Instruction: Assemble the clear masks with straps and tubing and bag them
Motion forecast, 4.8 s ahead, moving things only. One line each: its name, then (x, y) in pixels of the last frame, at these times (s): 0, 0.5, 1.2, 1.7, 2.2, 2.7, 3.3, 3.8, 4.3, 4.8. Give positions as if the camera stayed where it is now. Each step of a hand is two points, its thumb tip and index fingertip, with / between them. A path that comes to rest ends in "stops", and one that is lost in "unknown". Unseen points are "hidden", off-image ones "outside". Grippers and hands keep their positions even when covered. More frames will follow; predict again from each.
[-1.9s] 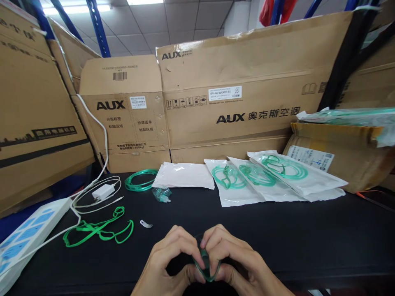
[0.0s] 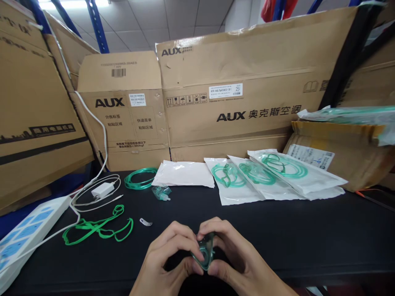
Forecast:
clear green oxygen mask: (205, 251) (205, 253) (199, 261) (202, 259) (202, 252) (200, 252) (207, 264) (211, 274) (218, 273) (216, 272)
left hand: (202, 259)/(202, 264) (205, 264)/(204, 263) (188, 267)/(198, 277) (187, 265)/(198, 278) (189, 266)/(201, 283) (190, 265)/(199, 279) (209, 281)/(206, 279) outside/(208, 258) (207, 274)/(212, 268) (209, 284)/(215, 281)
right hand: (210, 264)/(200, 241) (210, 261)/(203, 249) (204, 266)/(205, 274) (208, 267)/(205, 276) (212, 269)/(211, 276) (210, 270)/(207, 276) (209, 278)/(212, 284) outside outside/(216, 279) outside/(201, 264)

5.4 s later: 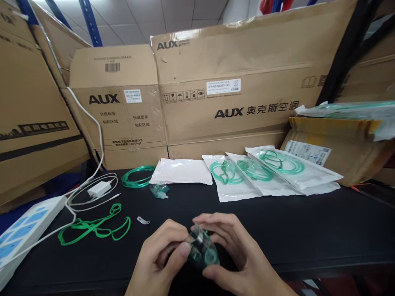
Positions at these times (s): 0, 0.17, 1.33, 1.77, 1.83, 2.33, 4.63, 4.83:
clear green oxygen mask: (202, 248) (199, 236) hidden hidden hidden hidden (229, 214) (232, 215)
green elastic strap: (92, 226) (92, 226) (92, 226) (99, 219) (101, 219) (110, 181) hidden (190, 223)
left hand: (190, 241)/(195, 251) (190, 244)/(198, 248) (186, 230)/(189, 207) (100, 217)/(105, 212) (102, 216)/(105, 214) (120, 176)/(122, 177) unknown
right hand: (202, 271)/(205, 225) (205, 249)/(201, 228) unknown

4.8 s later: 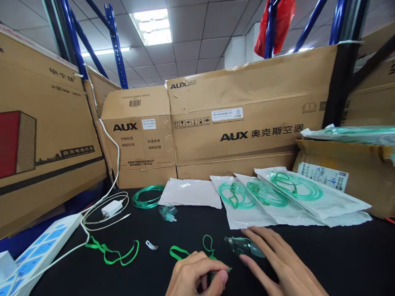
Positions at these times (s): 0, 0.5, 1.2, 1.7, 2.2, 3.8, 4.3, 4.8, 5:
clear green oxygen mask: (243, 247) (234, 246) (227, 253) (223, 253) (222, 254) (220, 270) (215, 265) (211, 262) (209, 265)
green elastic strap: (199, 253) (189, 250) (187, 251) (188, 250) (208, 256) (201, 252) (200, 248) (199, 242) (200, 244)
left hand: (219, 270)/(229, 271) (214, 264)/(222, 267) (215, 268)/(224, 273) (218, 268)/(224, 283) (220, 272)/(226, 276) (230, 293)/(218, 273) (207, 288)/(214, 275) (201, 289)/(214, 257) (200, 288)/(215, 260)
right hand: (246, 255)/(240, 230) (233, 240)/(231, 235) (229, 251)/(225, 243) (228, 261)/(223, 247) (232, 265)/(223, 274) unknown

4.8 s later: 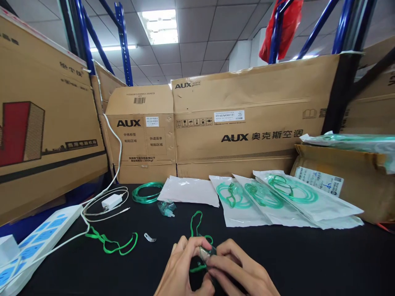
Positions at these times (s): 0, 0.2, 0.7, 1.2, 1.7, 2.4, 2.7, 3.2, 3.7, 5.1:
clear green oxygen mask: (207, 255) (204, 258) (214, 260) (214, 260) (215, 262) (215, 255) (213, 256) (215, 279) (216, 280) (238, 268)
green elastic strap: (196, 235) (197, 236) (203, 257) (204, 264) (208, 263) (205, 260) (206, 261) (206, 253) (205, 250) (216, 266)
left hand: (196, 279)/(210, 251) (195, 279)/(210, 253) (198, 273)/(209, 251) (204, 266)/(212, 265) (204, 267)/(212, 263) (206, 263)/(216, 260) (204, 261)/(212, 266) (213, 265)/(205, 275) (207, 254)/(203, 261) (203, 239)/(210, 242)

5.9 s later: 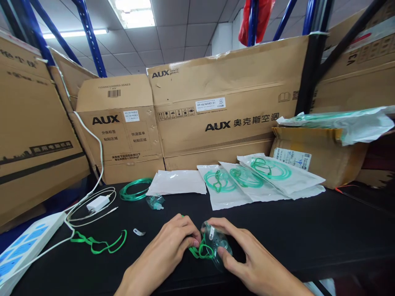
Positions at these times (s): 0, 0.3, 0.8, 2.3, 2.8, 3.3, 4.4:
clear green oxygen mask: (215, 243) (215, 247) (216, 232) (211, 240) (215, 249) (217, 248) (216, 237)
green elastic strap: (201, 248) (202, 251) (200, 239) (199, 243) (202, 252) (200, 252) (203, 238)
left hand: (193, 234)/(198, 247) (193, 233)/(198, 243) (192, 221)/(195, 230) (196, 232)/(202, 232) (199, 238)/(203, 242) (204, 248)/(212, 242) (196, 232)/(194, 251)
right hand: (217, 250)/(205, 224) (217, 253)/(203, 228) (216, 241)/(206, 220) (213, 250)/(206, 230) (215, 238)/(206, 234) (212, 244)/(211, 249) (218, 231)/(216, 236)

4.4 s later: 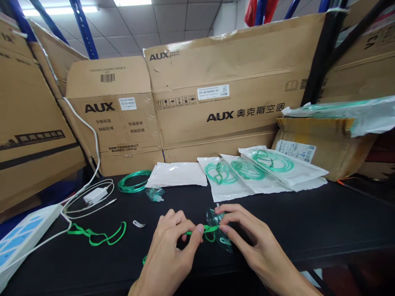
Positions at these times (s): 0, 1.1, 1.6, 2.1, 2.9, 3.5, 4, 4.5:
clear green oxygen mask: (220, 229) (214, 241) (216, 249) (212, 240) (214, 233) (210, 231) (206, 230) (207, 237)
green elastic strap: (206, 230) (199, 230) (200, 243) (200, 235) (202, 230) (202, 237) (191, 243) (193, 249)
left hand: (198, 224)/(196, 243) (201, 228)/(204, 236) (212, 240)/(217, 232) (203, 237)/(208, 235) (201, 233)/(210, 229) (200, 228)/(207, 230) (191, 219)/(196, 225) (197, 220)/(202, 223)
right hand: (222, 224)/(220, 228) (224, 227)/(229, 237) (218, 239)/(221, 246) (228, 222)/(234, 221) (229, 222)/(230, 222) (209, 245)/(208, 225) (213, 250)/(196, 234) (212, 257)/(198, 223)

